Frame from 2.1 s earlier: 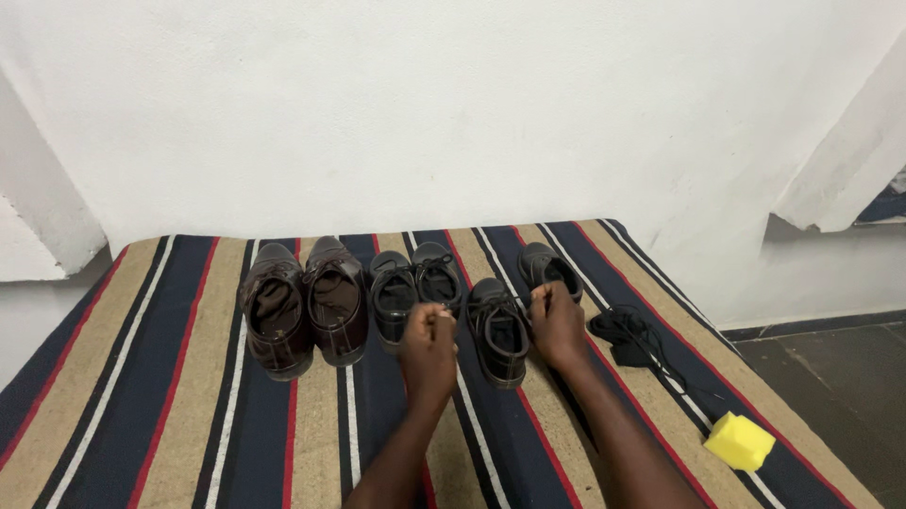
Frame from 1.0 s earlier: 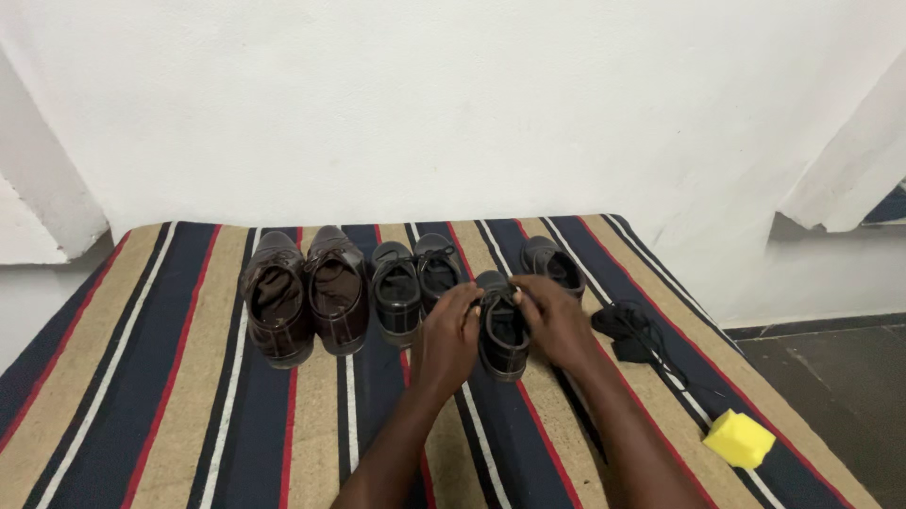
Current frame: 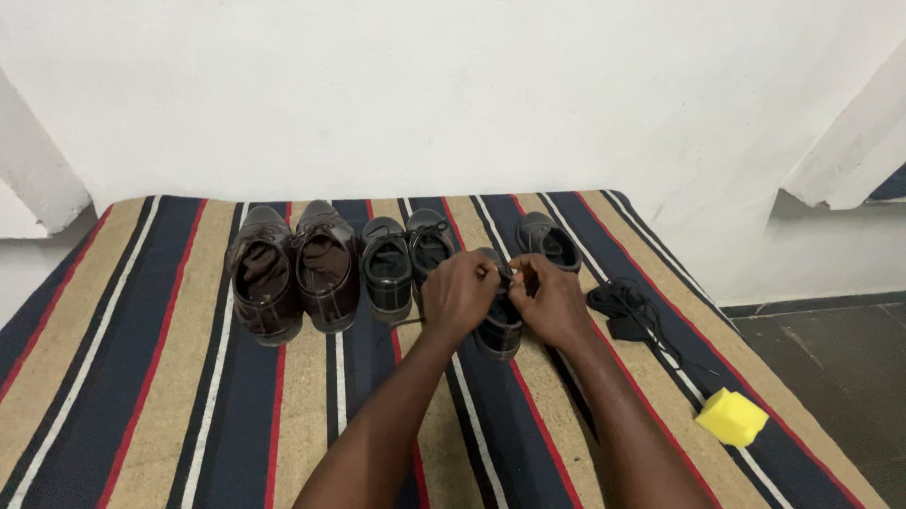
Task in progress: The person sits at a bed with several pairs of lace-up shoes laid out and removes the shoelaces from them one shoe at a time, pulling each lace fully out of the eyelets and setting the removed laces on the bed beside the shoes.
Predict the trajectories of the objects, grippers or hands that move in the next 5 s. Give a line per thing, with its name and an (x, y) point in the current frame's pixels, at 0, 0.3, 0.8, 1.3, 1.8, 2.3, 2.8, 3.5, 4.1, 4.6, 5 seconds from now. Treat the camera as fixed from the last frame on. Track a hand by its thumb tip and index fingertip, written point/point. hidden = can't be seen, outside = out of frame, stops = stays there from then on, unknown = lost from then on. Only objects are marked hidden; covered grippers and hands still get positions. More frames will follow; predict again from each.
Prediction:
black shoelace: (504, 276) (502, 270) (484, 261) (480, 278) (487, 277) (497, 274) (514, 270) (537, 266) (501, 275) (513, 276) (500, 271)
left hand: (490, 270)/(486, 272) (492, 262)/(486, 258) (457, 229)/(451, 217) (319, 211)/(307, 215) (494, 299)/(473, 298) (487, 298)/(476, 301) (487, 296)/(478, 298) (489, 297)/(479, 299) (491, 265)/(491, 264) (507, 276)/(494, 266) (491, 246)/(487, 267)
right hand: (515, 283)/(517, 266) (518, 283)/(516, 266) (520, 280)/(519, 264) (510, 277)/(507, 259) (502, 278)/(504, 270) (521, 271)/(515, 244) (559, 250)/(552, 252) (608, 245)/(606, 239) (512, 282)/(519, 280) (518, 278)/(520, 277) (524, 276)/(529, 275)

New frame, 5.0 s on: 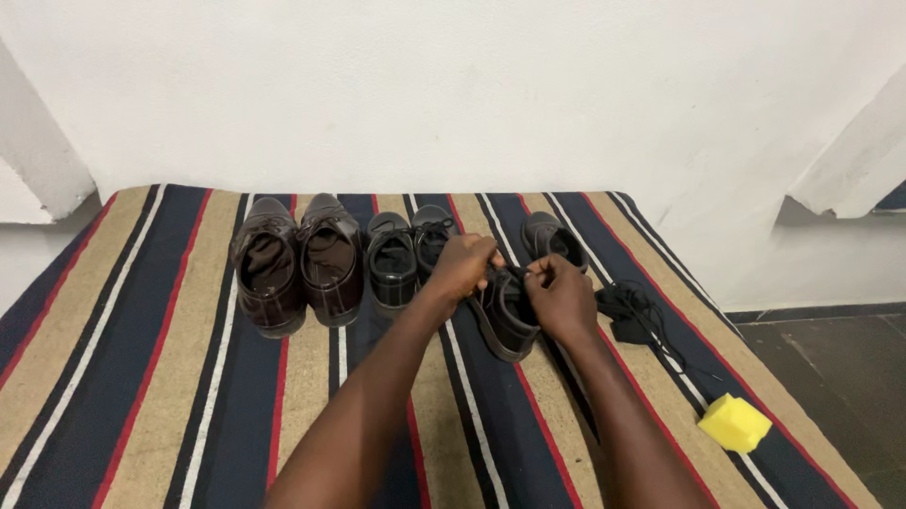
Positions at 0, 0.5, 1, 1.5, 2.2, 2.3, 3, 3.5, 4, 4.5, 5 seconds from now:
black shoelace: (504, 270) (474, 258) (472, 278) (499, 273) (665, 202) (689, 208) (810, 270) (657, 222) (607, 318) (606, 333) (652, 298)
black sock: (504, 305) (504, 305) (504, 305) (504, 305) (504, 305) (504, 305) (504, 305) (504, 305) (504, 305) (508, 307) (552, 269)
left hand: (496, 245)/(491, 265) (445, 200)/(439, 224) (374, 238)/(364, 247) (513, 319)/(483, 313) (500, 310)/(475, 294) (500, 311)/(479, 295) (495, 309)/(479, 286) (502, 306)/(483, 286) (495, 299)/(483, 290) (497, 303)/(486, 295) (498, 304)/(487, 297)
right hand: (528, 276)/(533, 275) (531, 277)/(536, 270) (521, 258)/(515, 255) (513, 253)/(521, 257) (740, 151)/(743, 163) (794, 158)/(794, 161) (818, 95)/(813, 93) (713, 146)/(704, 136) (575, 257)/(566, 252) (512, 311)/(528, 301) (624, 249)/(623, 250)

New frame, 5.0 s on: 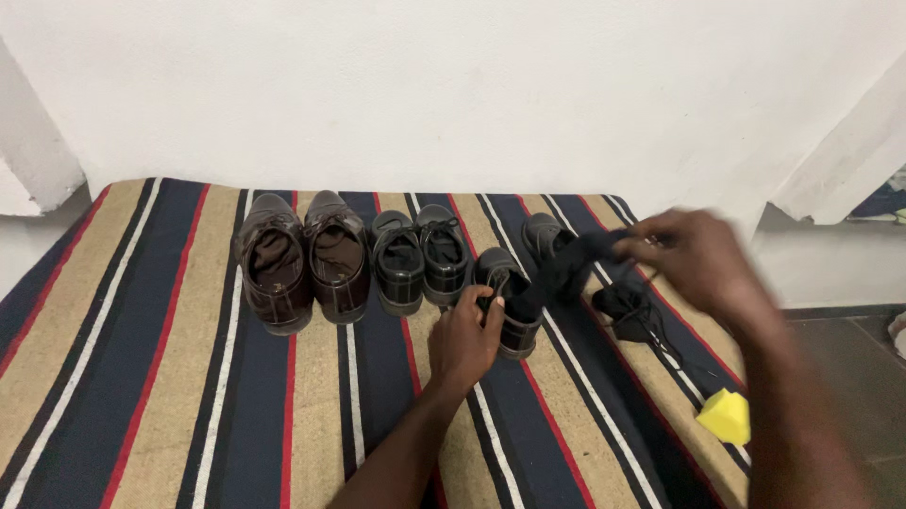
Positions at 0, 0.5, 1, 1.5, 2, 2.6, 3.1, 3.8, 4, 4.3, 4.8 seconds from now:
black leather shoe: (508, 303) (510, 297) (508, 295) (507, 296) (508, 297) (507, 296) (507, 296) (505, 293) (507, 269) (509, 254) (510, 252)
black shoelace: (651, 297) (679, 365) (625, 382) (614, 383) (649, 317) (609, 364) (601, 356) (593, 334) stops
black sock: (566, 267) (644, 297) (592, 332) (598, 339) stops
left hand: (499, 303)/(487, 296) (539, 343)/(502, 276) (530, 343)/(496, 278) (530, 341)/(501, 279) (532, 340)/(500, 283) (531, 341)/(501, 286) (532, 339)/(502, 287) (496, 299)/(480, 275) (479, 290)/(465, 271) (480, 290)/(464, 273) (431, 269)/(431, 258)
right hand: (625, 250)/(623, 251) (678, 283)/(689, 275) (588, 322)/(592, 315) (601, 383)/(606, 381) (702, 266)/(700, 254) (622, 333)/(615, 314) (614, 376)/(612, 372) (511, 347)/(518, 319) (524, 314)/(535, 306) (521, 289)/(534, 271) (521, 282)/(536, 258)

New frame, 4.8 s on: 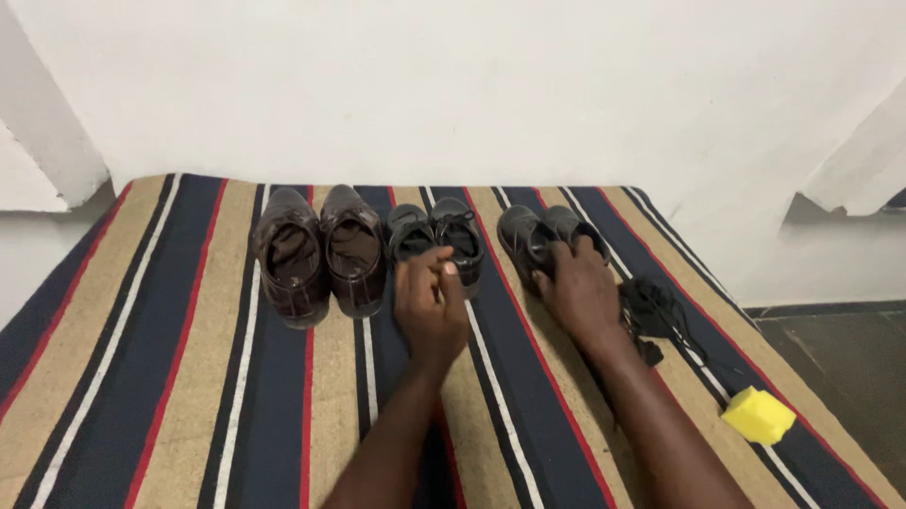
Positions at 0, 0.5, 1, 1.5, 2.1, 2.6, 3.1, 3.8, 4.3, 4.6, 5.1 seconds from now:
black leather shoe: (457, 243) (458, 243) (479, 244) (464, 255) (464, 275) stops
black sock: (460, 242) (460, 241) (486, 242) (469, 259) (467, 271) (472, 263) (517, 310) (528, 371) (527, 385) (514, 371) (514, 367)
black shoelace: (456, 219) (456, 219) (480, 218) (463, 235) (463, 246) stops
left hand: (447, 263)/(447, 252) (427, 262)/(433, 257) (424, 265)/(432, 258) (456, 274)/(447, 258) (447, 270)/(440, 248) (447, 271)/(441, 253) (455, 263)/(457, 261) (451, 260)/(453, 258) stops
right hand: (537, 276)/(553, 252) (452, 292)/(470, 252) (486, 281)/(505, 265) (470, 302)/(484, 274) (462, 282)/(484, 279) (484, 253)/(495, 252) (547, 279)/(553, 285) (553, 340)/(531, 312) (529, 383)/(515, 354) (506, 381)/(510, 350) (507, 373)/(515, 310)

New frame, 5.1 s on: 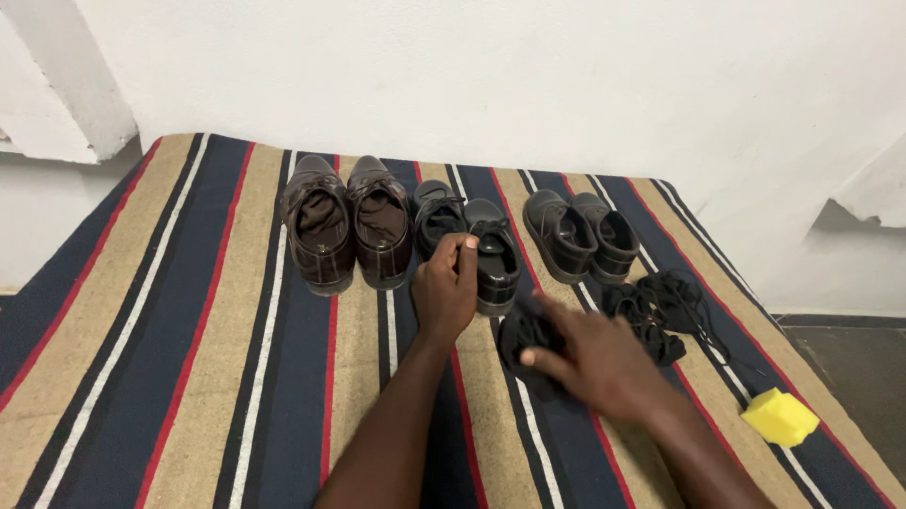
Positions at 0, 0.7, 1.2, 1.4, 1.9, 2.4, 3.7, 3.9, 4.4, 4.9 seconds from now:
black shoelace: (490, 226) (492, 229) (502, 222) (515, 211) (504, 224) (487, 229) (537, 272) (507, 233) (489, 225) (471, 220)
left hand: (469, 239)/(470, 239) (473, 249)/(468, 241) (477, 251)/(467, 238) (477, 253)/(466, 238) (482, 255)/(473, 232) (475, 250)/(470, 212) (488, 230)/(487, 220) (479, 236)/(479, 231) (481, 199)/(479, 208) (449, 160)/(443, 165)
right hand: (526, 356)/(536, 295) (509, 223)/(505, 209) (526, 202)/(528, 200) (560, 186)/(560, 184) (564, 185)/(563, 167) (492, 232)/(499, 225) (639, 165)/(618, 193) (517, 222)/(526, 211) (506, 252)/(511, 231) (505, 250)/(505, 225)

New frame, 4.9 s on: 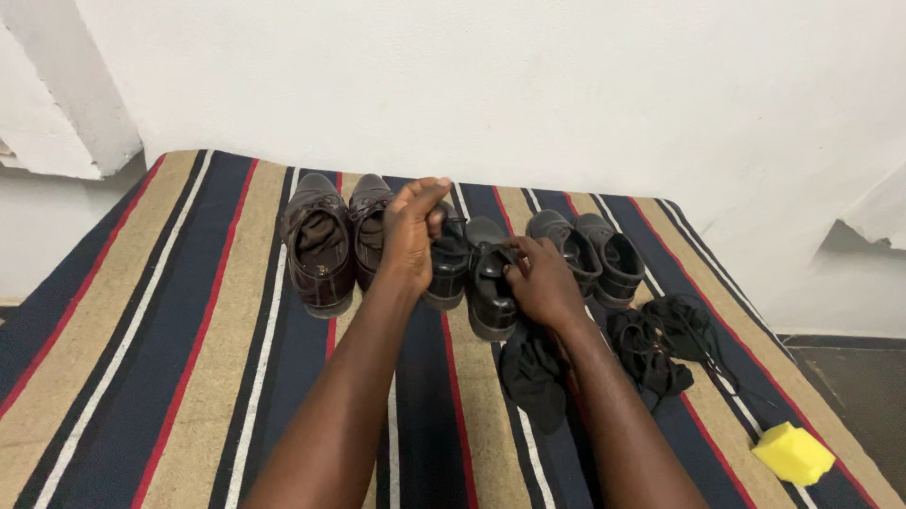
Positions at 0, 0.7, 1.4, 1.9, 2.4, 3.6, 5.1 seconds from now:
black shoelace: (473, 240) (494, 245) (508, 246) (530, 250) (494, 244) (498, 244) (512, 241)
left hand: (452, 181)/(446, 185) (483, 199)/(474, 205) (483, 261)/(472, 248) (486, 249)/(478, 241) (484, 241)/(475, 250) (482, 254)/(465, 255) (480, 252)/(476, 257)
right hand: (507, 269)/(508, 244) (506, 240)/(513, 241) (542, 234)/(531, 243) (609, 188)/(593, 197) (496, 243)/(496, 240) (513, 224)/(506, 233) (563, 221)/(559, 221)

